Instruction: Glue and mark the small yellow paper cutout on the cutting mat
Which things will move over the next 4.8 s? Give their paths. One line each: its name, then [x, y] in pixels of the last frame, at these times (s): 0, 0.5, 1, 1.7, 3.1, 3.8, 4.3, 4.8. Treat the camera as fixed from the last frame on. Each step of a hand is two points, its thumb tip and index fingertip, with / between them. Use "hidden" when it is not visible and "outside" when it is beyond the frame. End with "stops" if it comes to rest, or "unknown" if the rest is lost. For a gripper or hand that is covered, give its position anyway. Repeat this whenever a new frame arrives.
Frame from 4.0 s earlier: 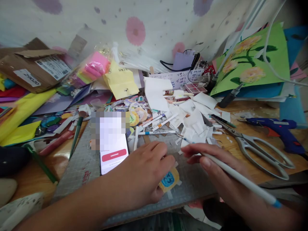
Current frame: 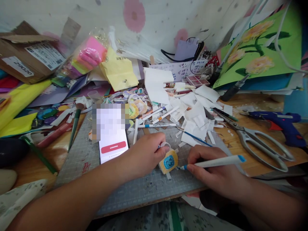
white marker with blue ends: [213, 163] [213, 164] [212, 165] [211, 162] [221, 172] [210, 186] [211, 186] [210, 188]
left hand: [169, 147]/[160, 153] [169, 147]/[160, 152] [169, 147]/[160, 153] [169, 148]/[160, 154] [169, 146]/[162, 151] [174, 157]/[163, 157] [173, 156]/[162, 157] [172, 154]/[162, 156]
right hand: [189, 165]/[194, 172] [188, 166]/[193, 174] [189, 166]/[194, 173] [188, 163]/[194, 171] [190, 169]/[193, 175] [183, 178]/[185, 187] [184, 178]/[187, 187] [182, 182]/[186, 190]

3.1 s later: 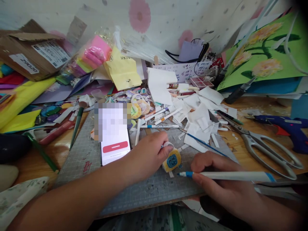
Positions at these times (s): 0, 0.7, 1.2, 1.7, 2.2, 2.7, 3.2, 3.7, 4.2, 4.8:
small yellow paper cutout with blue face: [172, 160] [173, 166] [173, 166] [172, 167] [172, 167] [172, 167] [172, 168] [172, 167] [161, 178] [162, 180]
white marker with blue ends: [227, 176] [216, 191] [216, 190] [215, 193] [216, 190] [216, 189] [215, 185] [219, 184] [219, 169] [212, 176]
left hand: [173, 146]/[164, 152] [177, 158]/[166, 158] [176, 157]/[165, 158] [175, 155]/[165, 157] [176, 155]/[165, 157] [175, 155]/[165, 157] [175, 154]/[165, 158] [175, 154]/[165, 157] [172, 160]/[161, 160] [171, 161]/[163, 162]
right hand: [194, 172]/[197, 178] [186, 181]/[189, 190] [187, 180]/[190, 190] [185, 184]/[189, 194] [186, 184]/[190, 193] [186, 182]/[191, 192] [186, 180]/[192, 191] [190, 178]/[196, 187] [193, 172]/[198, 177] [187, 179]/[193, 185]

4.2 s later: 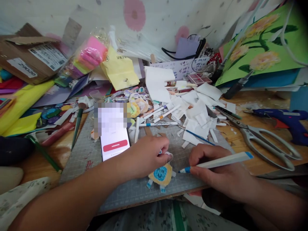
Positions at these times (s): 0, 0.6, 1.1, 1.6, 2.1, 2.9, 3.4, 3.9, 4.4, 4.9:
small yellow paper cutout with blue face: [161, 173] [162, 175] [162, 175] [161, 175] [162, 176] [161, 175] [177, 146] [183, 155] [179, 153] [176, 149]
white marker with blue ends: [216, 163] [209, 169] [210, 169] [210, 166] [210, 169] [214, 161] [217, 145] [214, 145] [223, 139] [215, 171]
left hand: [171, 156]/[160, 157] [170, 158]/[162, 158] [170, 158]/[161, 158] [170, 158]/[162, 158] [170, 158]/[162, 159] [172, 156]/[161, 157] [170, 132]/[158, 141] [178, 148]/[165, 143] [177, 154]/[170, 158] [173, 155]/[167, 157]
right hand: [191, 167]/[196, 172] [185, 173]/[192, 179] [186, 174]/[191, 179] [185, 172]/[192, 178] [185, 171]/[192, 177] [189, 164]/[196, 170] [194, 144]/[193, 139] [188, 150]/[191, 143] [198, 138]/[191, 129] [195, 164]/[198, 174]

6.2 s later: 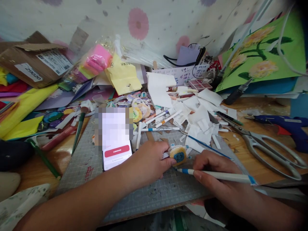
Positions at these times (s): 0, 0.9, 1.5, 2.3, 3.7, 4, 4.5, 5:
small yellow paper cutout with blue face: [178, 155] [178, 156] [178, 157] [178, 156] [183, 173] [180, 105] [133, 96] [130, 97]
white marker with blue ends: [216, 175] [216, 173] [216, 173] [229, 171] [220, 152] [221, 71] [142, 72] [145, 94]
left hand: [176, 160]/[168, 162] [176, 160]/[168, 162] [176, 160]/[168, 162] [176, 161]/[169, 162] [178, 146]/[169, 151] [188, 172]/[175, 171] [182, 169]/[176, 170] [184, 169]/[174, 170]
right hand: [195, 170]/[200, 180] [196, 167]/[202, 177] [196, 167]/[201, 177] [209, 163]/[213, 170] [189, 156]/[192, 153] [182, 87]/[192, 82] [124, 77]/[125, 77] [134, 96]/[133, 93]

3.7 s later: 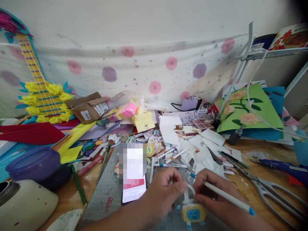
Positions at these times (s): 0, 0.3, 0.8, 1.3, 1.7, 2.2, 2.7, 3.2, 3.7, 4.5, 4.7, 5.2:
small yellow paper cutout with blue face: [193, 214] [186, 147] [149, 134] stops
white marker with blue ends: [221, 193] [208, 131] [159, 120] [161, 135] [167, 135] [218, 163] [211, 168] [235, 167] [229, 190] [223, 205] [219, 201] [212, 194]
small white marker cap: hidden hidden hidden hidden hidden hidden [177, 207] [177, 188] [181, 192] [186, 204] [185, 201] [183, 200]
left hand: [186, 182]/[179, 187] [196, 209]/[185, 208] [193, 211]/[188, 213] [194, 211]/[185, 212] [197, 218]/[187, 211] [181, 177]/[179, 169] [197, 228]/[186, 221] [185, 193]/[183, 190] [188, 192]/[187, 205] [190, 206]/[187, 215] [189, 201]/[186, 214] [189, 205]/[184, 211]
right hand: [196, 194]/[199, 192] [186, 137]/[192, 134] [147, 122]/[147, 121] [152, 136]/[152, 133] [157, 136]/[157, 133] [192, 160]/[197, 156] [200, 161]/[198, 162] [222, 162]/[207, 156] [208, 183]/[208, 190] [197, 204]/[202, 213] [195, 199]/[200, 208] [191, 194]/[197, 204]

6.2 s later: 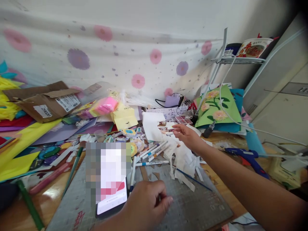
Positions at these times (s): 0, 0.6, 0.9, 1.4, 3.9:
narrow white paper strip: [172, 167] [173, 170] [166, 185] [171, 179] [169, 181]
left hand: [170, 200]/[163, 208] [164, 174]/[164, 173] [170, 183]/[165, 188] [175, 195]/[168, 202] [170, 190]/[162, 192]
right hand: [175, 133]/[172, 131] [176, 165]/[173, 169] [170, 169]/[168, 174] [177, 162]/[173, 166] unknown

